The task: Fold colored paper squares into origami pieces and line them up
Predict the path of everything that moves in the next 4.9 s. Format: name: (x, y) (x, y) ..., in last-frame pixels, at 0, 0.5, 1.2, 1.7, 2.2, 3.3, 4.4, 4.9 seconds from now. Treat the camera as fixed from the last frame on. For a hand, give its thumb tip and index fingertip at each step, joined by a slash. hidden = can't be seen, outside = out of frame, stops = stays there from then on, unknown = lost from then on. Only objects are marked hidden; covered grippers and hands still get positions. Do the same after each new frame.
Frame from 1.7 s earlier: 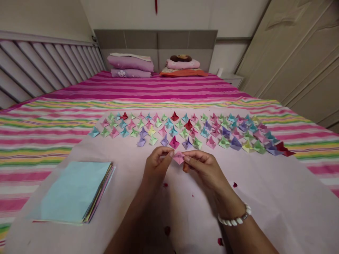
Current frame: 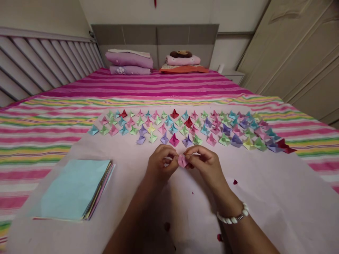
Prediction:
left hand: (177, 159)/(179, 160) (182, 161)/(182, 160) (181, 162)/(182, 162) (178, 161)/(179, 162) (180, 160)/(178, 160) (179, 163)/(184, 164) (179, 163)/(184, 164) (180, 163)/(183, 158)
right hand: (185, 156)/(188, 158) (184, 157)/(187, 158) (179, 162)/(185, 163) (180, 162)/(183, 162) (181, 161)/(186, 160) (185, 162)/(180, 157) (185, 163)/(180, 152) (185, 160)/(183, 150)

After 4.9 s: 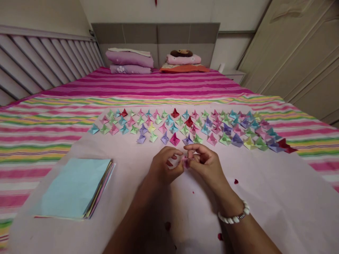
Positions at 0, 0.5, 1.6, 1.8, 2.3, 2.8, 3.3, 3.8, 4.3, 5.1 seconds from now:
small pink origami boat: (185, 162) (182, 156) (181, 156) (181, 157) (184, 156) (182, 157) (182, 158) (181, 156) (179, 160) (178, 160)
left hand: (181, 163)/(183, 158) (178, 157)/(178, 154) (180, 158)/(176, 155) (178, 160)/(176, 156) (180, 159)/(185, 156) (177, 159)/(181, 161) (173, 158)/(178, 158) (181, 158)/(181, 154) (176, 160)/(178, 156) (169, 162)/(175, 162)
right hand: (186, 160)/(184, 149) (189, 158)/(188, 155) (186, 157)/(187, 157) (186, 157)/(188, 160) (188, 158)/(187, 160) (185, 160)/(184, 163) (186, 158)/(186, 161) (185, 158)/(186, 162) (181, 159)/(185, 162) (185, 164)/(183, 164)

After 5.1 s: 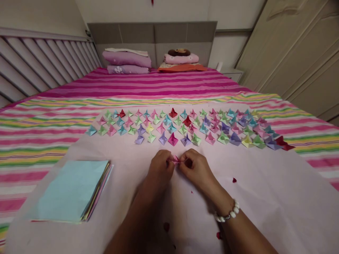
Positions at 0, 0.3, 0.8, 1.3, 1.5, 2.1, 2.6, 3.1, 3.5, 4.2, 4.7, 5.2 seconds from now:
small pink origami boat: (176, 160) (176, 161) (175, 161) (173, 159) (165, 151) (129, 140) stops
light blue paper square: (72, 189) (72, 189) (72, 189) (72, 189) (72, 189) (72, 189) (72, 189) (72, 189) (72, 189) (70, 194) outside (172, 158)
left hand: (167, 162)/(173, 162) (167, 162)/(173, 163) (166, 166)/(173, 161) (166, 161)/(171, 163) (161, 155)/(163, 155) (128, 142)/(128, 144) (108, 146)/(106, 146) (95, 202)/(81, 181) (88, 205)/(80, 184) (71, 225)/(79, 186) outside/(25, 174) (156, 148)/(161, 148)
right hand: (183, 163)/(181, 164) (184, 164)/(182, 164) (184, 164)/(181, 164) (187, 162)/(178, 157) (189, 158)/(182, 153) (192, 156)/(185, 153) (193, 157)/(186, 153) (188, 162)/(181, 159) (188, 162)/(182, 159) (187, 162)/(181, 159) (186, 161)/(181, 159) (194, 151)/(180, 157)

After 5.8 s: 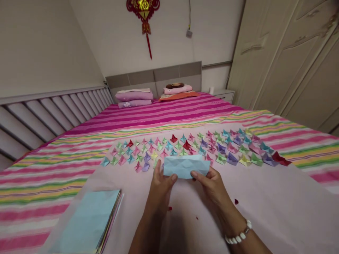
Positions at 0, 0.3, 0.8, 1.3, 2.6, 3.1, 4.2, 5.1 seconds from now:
light blue paper square: (185, 167) (179, 177) (173, 174) (165, 173) (179, 175) (180, 176) (183, 185) (184, 187)
left hand: (177, 172)/(165, 157) (174, 171)/(174, 169) (175, 171)/(177, 173) (170, 172)/(171, 171) (183, 182)/(172, 179) (182, 181)/(177, 167) (181, 179)/(182, 177) (182, 180)/(185, 176)
right hand: (192, 172)/(194, 173) (188, 174)/(190, 161) (192, 171)/(190, 166) (184, 185)/(177, 176) (184, 178)/(186, 178) (184, 180)/(184, 175) (187, 176)/(188, 181) (188, 175)/(186, 179)

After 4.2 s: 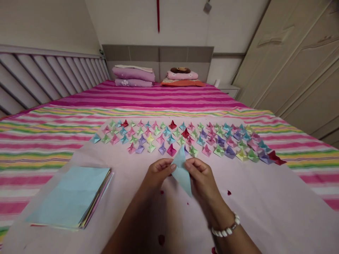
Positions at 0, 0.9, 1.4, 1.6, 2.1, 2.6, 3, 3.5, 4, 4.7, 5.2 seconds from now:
light blue paper square: (182, 171) (182, 173) (180, 172) (180, 171) (182, 178) (182, 178) (182, 176) (183, 170) (181, 176) (181, 166) (182, 165)
left hand: (178, 164)/(178, 163) (179, 166)/(182, 162) (179, 165)/(184, 161) (178, 164)/(183, 161) (180, 169)/(185, 163) (180, 170)/(185, 163) (181, 169)/(185, 163) (178, 164)/(177, 159) (179, 173)/(176, 155) (181, 172)/(181, 159) (180, 167)/(175, 167)
right hand: (185, 162)/(184, 167) (186, 162)/(183, 166) (185, 165)/(180, 166) (186, 165)/(181, 165) (188, 163)/(185, 168) (189, 162)/(185, 167) (188, 163)/(184, 166) (178, 169)/(180, 166) (183, 169)/(179, 163) (182, 167)/(184, 152) (182, 167)/(183, 155)

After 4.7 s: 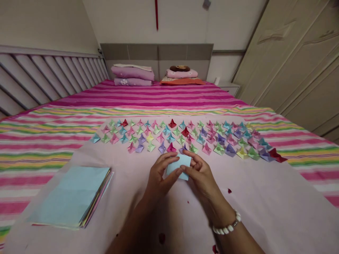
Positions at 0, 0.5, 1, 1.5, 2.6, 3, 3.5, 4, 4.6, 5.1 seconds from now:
left hand: (181, 170)/(180, 158) (180, 166)/(175, 165) (178, 165)/(172, 153) (178, 168)/(175, 157) (178, 167)/(181, 168) (178, 168)/(163, 144) (179, 166)/(166, 145) (176, 165)/(173, 163) (179, 168)/(179, 163) (181, 168)/(178, 169)
right hand: (182, 165)/(184, 151) (182, 166)/(183, 154) (179, 167)/(180, 166) (179, 168)/(181, 166) (182, 169)/(182, 166) (181, 169)/(180, 166) (180, 166)/(182, 170) (183, 163)/(185, 167) stops

